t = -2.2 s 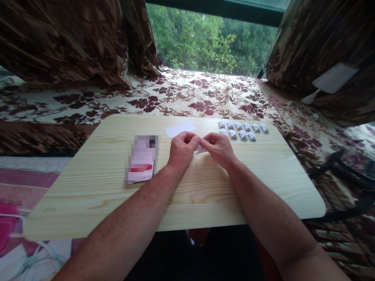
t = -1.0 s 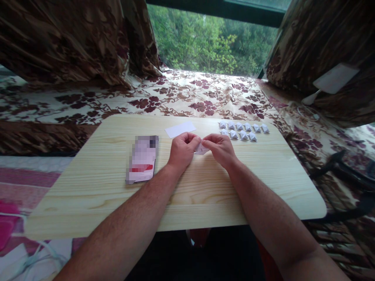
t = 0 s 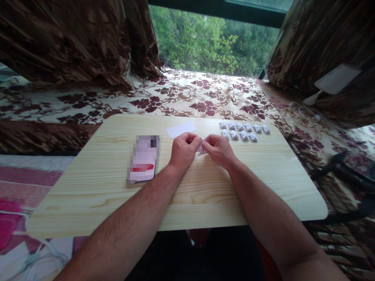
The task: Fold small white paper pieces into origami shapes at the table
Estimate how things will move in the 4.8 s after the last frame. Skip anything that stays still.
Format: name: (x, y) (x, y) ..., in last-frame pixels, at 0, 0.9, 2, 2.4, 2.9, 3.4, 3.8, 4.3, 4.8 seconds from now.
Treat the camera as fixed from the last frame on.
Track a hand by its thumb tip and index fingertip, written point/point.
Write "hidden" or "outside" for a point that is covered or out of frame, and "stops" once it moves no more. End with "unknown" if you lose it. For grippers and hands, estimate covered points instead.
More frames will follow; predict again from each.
small folded white paper: (201, 148) (198, 137) stops
right hand: (202, 143)/(205, 148) (203, 140)/(209, 136) (205, 143)/(206, 141) stops

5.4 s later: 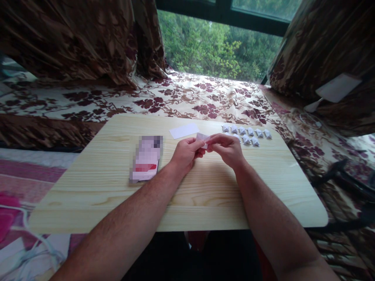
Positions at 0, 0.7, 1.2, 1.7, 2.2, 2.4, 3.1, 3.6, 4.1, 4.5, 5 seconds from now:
left hand: (208, 142)/(206, 145) (205, 139)/(203, 140) (207, 143)/(204, 144) (210, 144)/(206, 145) (209, 144)/(207, 146) (209, 144)/(210, 142) (206, 144)/(210, 139) (208, 144)/(211, 139) (208, 141)/(208, 141) (207, 140)/(205, 142) (207, 141)/(204, 143)

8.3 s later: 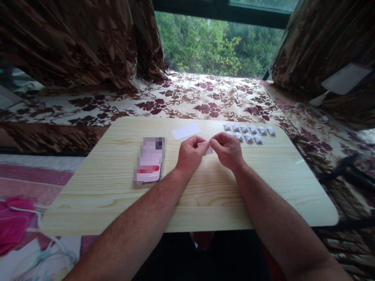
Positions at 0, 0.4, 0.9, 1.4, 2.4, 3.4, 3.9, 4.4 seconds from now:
small folded white paper: (208, 148) (209, 148) (204, 147) (200, 143) (202, 147) (207, 147) stops
left hand: (210, 143)/(207, 147) (210, 144)/(208, 148) (207, 140)/(205, 143) (201, 137)/(200, 136) (206, 140)/(205, 137) (211, 142)/(207, 140) (208, 141)/(205, 142) (210, 142)/(207, 144)
right hand: (211, 141)/(211, 144) (212, 141)/(212, 144) (209, 141)/(209, 142) (207, 144)/(207, 137) (208, 147)/(208, 145) (210, 141)/(213, 141) (208, 143)/(211, 143) (208, 143)/(211, 144)

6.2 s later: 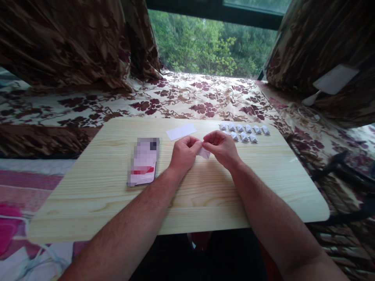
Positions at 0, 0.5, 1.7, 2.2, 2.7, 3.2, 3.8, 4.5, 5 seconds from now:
small folded white paper: (203, 151) (203, 148) (201, 148) (201, 149) (202, 149) (202, 150) (203, 147) (197, 145) (195, 143)
left hand: (203, 142)/(201, 146) (202, 139)/(200, 142) (199, 139)/(198, 143) (200, 139)/(198, 143) (200, 140)/(199, 144) (201, 140)/(199, 145) (203, 144)/(202, 141) (202, 146)/(199, 138) (201, 144)/(197, 134)
right hand: (202, 144)/(205, 141) (204, 143)/(205, 145) (200, 145)/(204, 149) (202, 145)/(205, 150) (201, 146)/(205, 150) (204, 145)/(204, 150) (204, 142)/(205, 146) stops

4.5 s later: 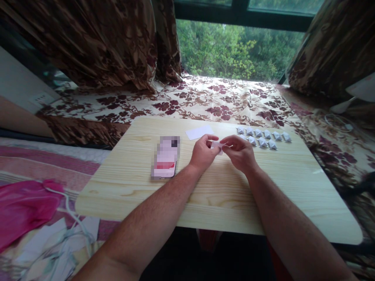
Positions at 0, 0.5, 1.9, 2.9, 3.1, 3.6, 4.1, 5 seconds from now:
left hand: (221, 147)/(219, 140) (221, 145)/(217, 135) (222, 146)/(221, 148) stops

